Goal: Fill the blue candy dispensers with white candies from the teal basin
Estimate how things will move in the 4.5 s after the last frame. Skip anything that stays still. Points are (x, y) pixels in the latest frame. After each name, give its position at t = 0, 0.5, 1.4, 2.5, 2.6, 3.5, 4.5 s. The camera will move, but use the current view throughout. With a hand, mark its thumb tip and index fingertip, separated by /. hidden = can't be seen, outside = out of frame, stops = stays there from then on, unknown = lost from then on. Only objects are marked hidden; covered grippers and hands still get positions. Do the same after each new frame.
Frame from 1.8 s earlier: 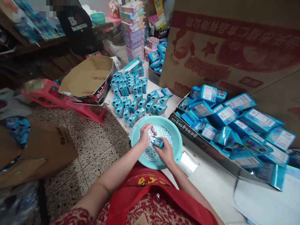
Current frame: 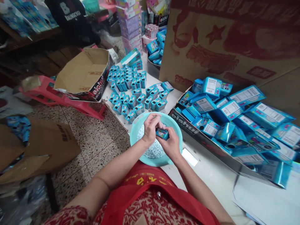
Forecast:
blue candy dispenser: (162, 133) (168, 144) (162, 141) (163, 141) (162, 140) (161, 141) (210, 160)
left hand: (160, 117)/(161, 118) (157, 152)/(151, 142) (154, 125)/(154, 128) (157, 120)/(157, 126) (156, 120)/(157, 126) (160, 124)/(158, 131) (159, 136)/(159, 134)
right hand: (156, 135)/(159, 130) (165, 146)/(169, 141) (158, 142)/(160, 138) (160, 142)/(162, 136) (159, 142)/(162, 136) (157, 142)/(161, 138) (205, 160)/(213, 158)

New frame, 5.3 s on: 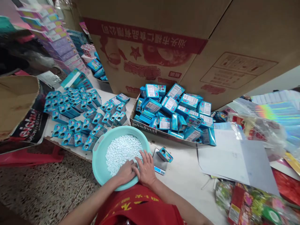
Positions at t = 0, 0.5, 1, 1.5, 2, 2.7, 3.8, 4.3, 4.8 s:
blue candy dispenser: (152, 91) (152, 91) (169, 97) (148, 162) (132, 159) (130, 156) (127, 157) (128, 158) (137, 159)
left hand: (138, 169)/(138, 169) (133, 162)/(131, 167) (119, 147)/(122, 148) (122, 146)/(124, 147) (120, 142)/(121, 144) (111, 144)/(114, 148) (113, 144)/(116, 147) (116, 144)/(120, 146) (124, 157)/(121, 153)
right hand: (135, 167)/(135, 158) (146, 94)/(158, 88) (164, 99)/(160, 95) (145, 172)/(144, 148) (124, 170)/(132, 149) (126, 161)/(129, 153) (125, 161)/(127, 154) (125, 160)/(127, 153) (137, 162)/(137, 156)

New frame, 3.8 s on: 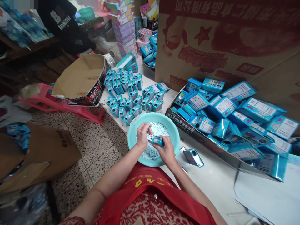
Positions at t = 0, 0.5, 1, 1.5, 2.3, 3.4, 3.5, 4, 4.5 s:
blue candy dispenser: (156, 140) (158, 141) (164, 146) (166, 143) (160, 139) (160, 138) (157, 137) (159, 138) (170, 142)
left hand: (150, 123)/(152, 127) (153, 124)/(155, 127) (151, 139)/(149, 135) (164, 154)/(163, 148) (153, 122)/(151, 122) (154, 120)/(152, 120) (153, 119)/(151, 120) (153, 121)/(152, 121) (158, 145)/(159, 142)
right hand: (154, 143)/(157, 137) (156, 141)/(158, 137) (164, 148)/(166, 143) (166, 145)/(170, 141) (157, 141)/(159, 136) (157, 140)/(160, 136) (156, 140)/(159, 135) (158, 141)/(161, 137) (168, 144)/(173, 141)

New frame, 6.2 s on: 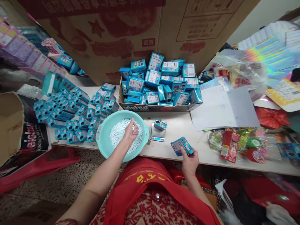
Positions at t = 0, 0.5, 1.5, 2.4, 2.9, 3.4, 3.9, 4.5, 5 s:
blue candy dispenser: (160, 126) (160, 126) (160, 126) (160, 126) (160, 126) (160, 126) (160, 126) (160, 124) (138, 132)
blue candy dispenser: (182, 147) (192, 147) (189, 143) (189, 144) (187, 144) (185, 142) (184, 140) stops
left hand: (134, 117)/(135, 125) (155, 106)/(154, 114) (157, 106)/(155, 115) (156, 107)/(155, 114) (151, 106)/(152, 113) (132, 117)/(132, 122) (131, 137)/(132, 137) (129, 135)/(130, 136) (126, 121)/(132, 123)
right hand: (182, 148)/(188, 147) (192, 146)/(197, 147) (190, 143)/(194, 143) (189, 144)/(194, 144) (189, 143)/(193, 144) (186, 141)/(191, 142) (180, 142)/(191, 138) (161, 127)/(165, 124) (139, 135)/(138, 129)

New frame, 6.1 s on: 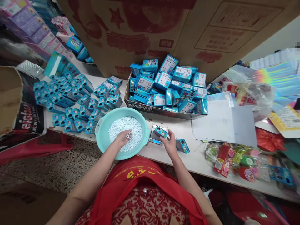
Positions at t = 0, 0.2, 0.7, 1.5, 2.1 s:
left hand: (131, 130)/(131, 130) (129, 127)/(130, 128) (133, 128)/(133, 130) (155, 126)/(153, 129) (158, 127)/(156, 126)
right hand: (161, 137)/(167, 130) (170, 138)/(173, 135) (167, 149)/(168, 148) (167, 152)/(168, 151) (168, 153)/(169, 152)

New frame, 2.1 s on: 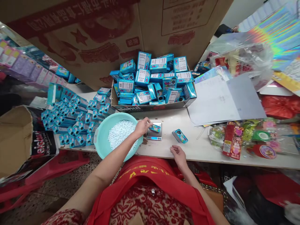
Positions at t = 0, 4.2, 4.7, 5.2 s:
blue candy dispenser: (104, 92) (128, 72) stops
blue candy dispenser: (98, 98) (98, 98) (101, 99) (95, 86)
left hand: (152, 124)/(150, 124) (135, 80)/(128, 67) (104, 101)/(102, 94) (104, 91)/(91, 79)

